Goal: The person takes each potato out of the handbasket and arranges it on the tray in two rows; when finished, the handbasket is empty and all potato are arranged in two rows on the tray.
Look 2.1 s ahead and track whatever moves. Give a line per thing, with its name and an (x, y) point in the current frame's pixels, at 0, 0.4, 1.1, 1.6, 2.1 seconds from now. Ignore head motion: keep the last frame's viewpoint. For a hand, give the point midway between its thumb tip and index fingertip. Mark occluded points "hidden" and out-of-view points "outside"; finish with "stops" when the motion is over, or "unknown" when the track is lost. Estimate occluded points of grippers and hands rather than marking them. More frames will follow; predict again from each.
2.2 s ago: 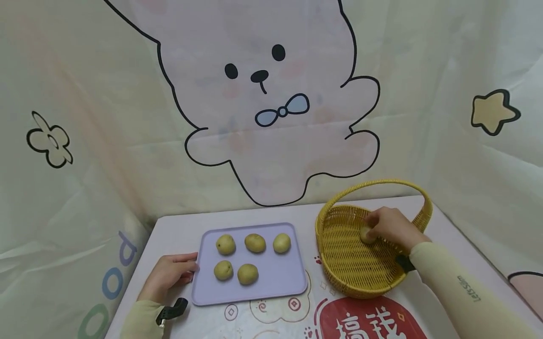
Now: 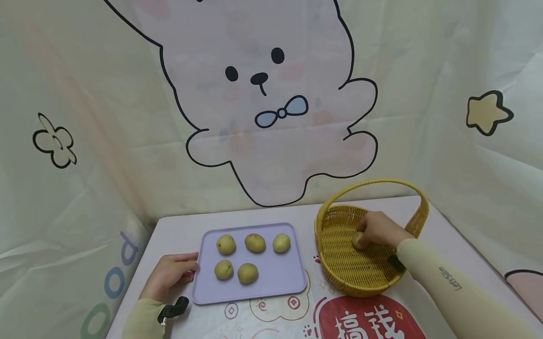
small yellow potato: (361, 240) (360, 241) (355, 241) (316, 265) (282, 267)
right hand: (364, 245) (364, 247) (354, 242) (315, 266) (283, 267)

